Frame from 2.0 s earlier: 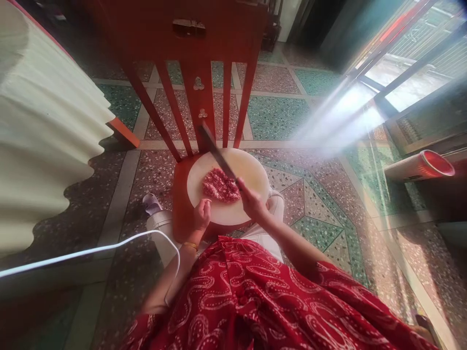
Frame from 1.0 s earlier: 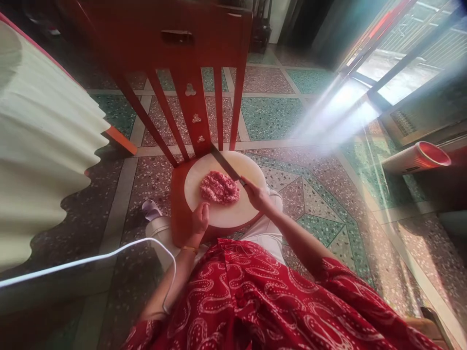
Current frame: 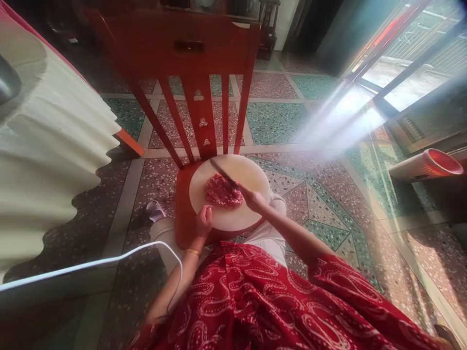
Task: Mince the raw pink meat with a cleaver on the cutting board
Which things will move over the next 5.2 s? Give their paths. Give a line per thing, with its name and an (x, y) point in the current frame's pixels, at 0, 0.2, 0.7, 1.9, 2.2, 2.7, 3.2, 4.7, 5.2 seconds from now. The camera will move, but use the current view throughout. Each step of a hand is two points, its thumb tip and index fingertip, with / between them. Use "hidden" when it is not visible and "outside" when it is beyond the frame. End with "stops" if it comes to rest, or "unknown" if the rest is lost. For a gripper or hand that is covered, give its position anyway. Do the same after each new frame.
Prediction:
steel cleaver with black handle: (228, 180) (228, 171) (226, 163) (229, 183) (228, 176) (229, 182) (218, 168) (216, 190) (211, 170)
right hand: (245, 188)/(241, 178) (246, 188)/(241, 178) (247, 194)/(242, 182) (248, 183)/(254, 184) (249, 180)/(253, 185) (244, 196)/(239, 185) (239, 198)/(234, 185) (233, 209)/(227, 197) (235, 204)/(229, 191)

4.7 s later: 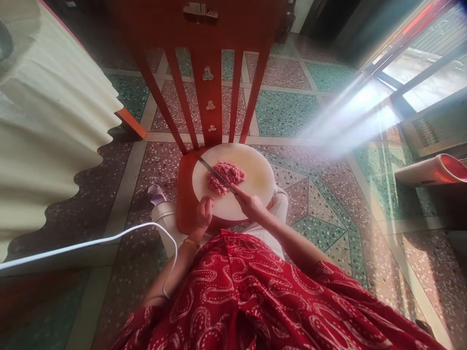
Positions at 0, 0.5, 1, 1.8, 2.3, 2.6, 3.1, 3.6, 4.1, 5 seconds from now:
steel cleaver with black handle: (220, 178) (216, 156) (218, 188) (217, 190) (217, 184) (216, 193) (217, 201) (235, 176) (224, 154) (232, 171)
left hand: (209, 201)/(213, 202) (210, 200)/(213, 201) (209, 200)/(213, 202) (210, 201)/(214, 203) (211, 201)/(214, 202) (209, 203)/(212, 204) (197, 212)/(202, 212) (217, 201)/(220, 202) (219, 198)/(221, 199) (215, 199)/(218, 199)
right hand: (236, 198)/(231, 186) (238, 193)/(233, 180) (234, 202)/(228, 190) (234, 204)/(228, 193) (236, 205)/(231, 193) (234, 209)/(229, 197) (242, 217)/(230, 207) (252, 187)/(245, 186) (246, 188)/(242, 174) (244, 185)/(241, 174)

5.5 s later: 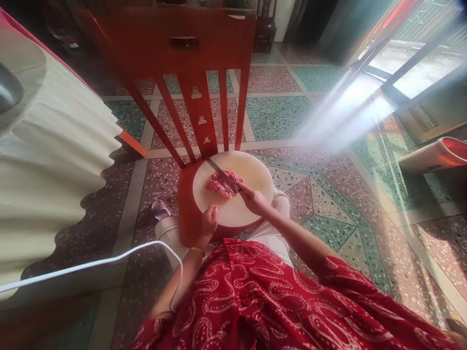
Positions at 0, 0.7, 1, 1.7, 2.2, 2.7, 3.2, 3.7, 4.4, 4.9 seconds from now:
steel cleaver with black handle: (226, 178) (220, 189) (211, 179) (212, 184) (259, 190) (230, 175) (220, 140) (221, 159) (212, 162) (217, 163)
right hand: (241, 193)/(235, 183) (235, 201)/(230, 190) (234, 201)/(229, 189) (233, 202)/(228, 191) (269, 204)/(262, 204) (244, 193)/(240, 187) (242, 185)/(239, 170) (239, 192)/(237, 178) (238, 195)/(234, 182) (240, 196)/(234, 185)

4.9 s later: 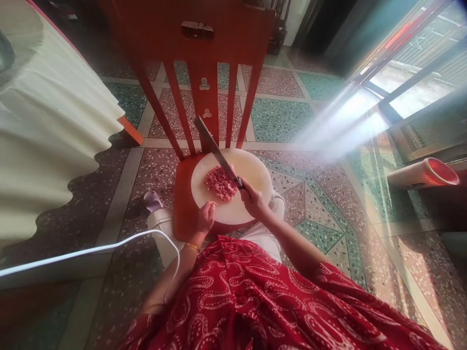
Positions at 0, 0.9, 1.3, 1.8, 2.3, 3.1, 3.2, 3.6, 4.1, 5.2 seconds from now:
steel cleaver with black handle: (220, 157) (230, 181) (227, 180) (228, 175) (219, 158) (213, 161) (218, 171) (224, 190) stops
right hand: (240, 193)/(236, 182) (245, 198)/(240, 191) (241, 195)/(237, 186) (241, 190)/(237, 181) (238, 189)/(235, 179) (236, 196)/(232, 185) (236, 198)/(232, 190) (234, 205)/(231, 198) (234, 205)/(231, 202) (237, 204)/(234, 206)

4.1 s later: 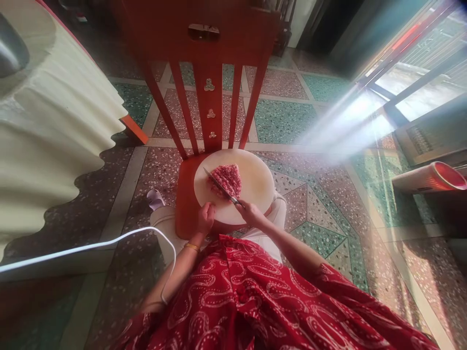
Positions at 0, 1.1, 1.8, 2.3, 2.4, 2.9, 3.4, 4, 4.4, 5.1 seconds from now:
steel cleaver with black handle: (224, 191) (224, 188) (229, 184) (258, 167) (257, 166) (227, 181) (268, 116) (230, 184) (229, 183) (231, 161)
right hand: (236, 203)/(233, 201) (239, 203)/(236, 204) (241, 198)/(241, 203) (271, 182)/(271, 188) (269, 179)/(270, 185) (247, 191)/(244, 184) (259, 186)/(264, 166) (244, 202)/(239, 189) (244, 201)/(240, 188) (244, 199)/(241, 184)

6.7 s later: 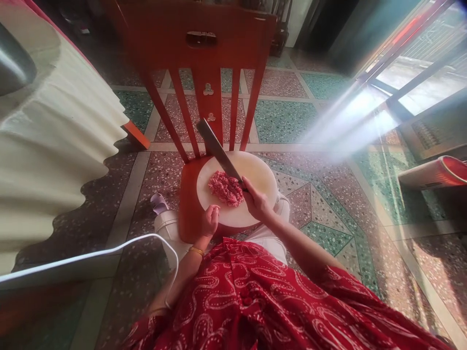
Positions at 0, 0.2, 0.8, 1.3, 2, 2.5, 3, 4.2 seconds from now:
steel cleaver with black handle: (222, 157) (227, 187) (233, 158) (233, 180) (240, 153) (248, 159) (253, 182) (252, 184)
right hand: (244, 195)/(240, 181) (241, 202)/(237, 191) (250, 196)/(248, 180) (247, 199)/(244, 186) (259, 192)/(256, 177) (261, 195)/(259, 181) (265, 200)/(262, 190) (263, 196)/(260, 186)

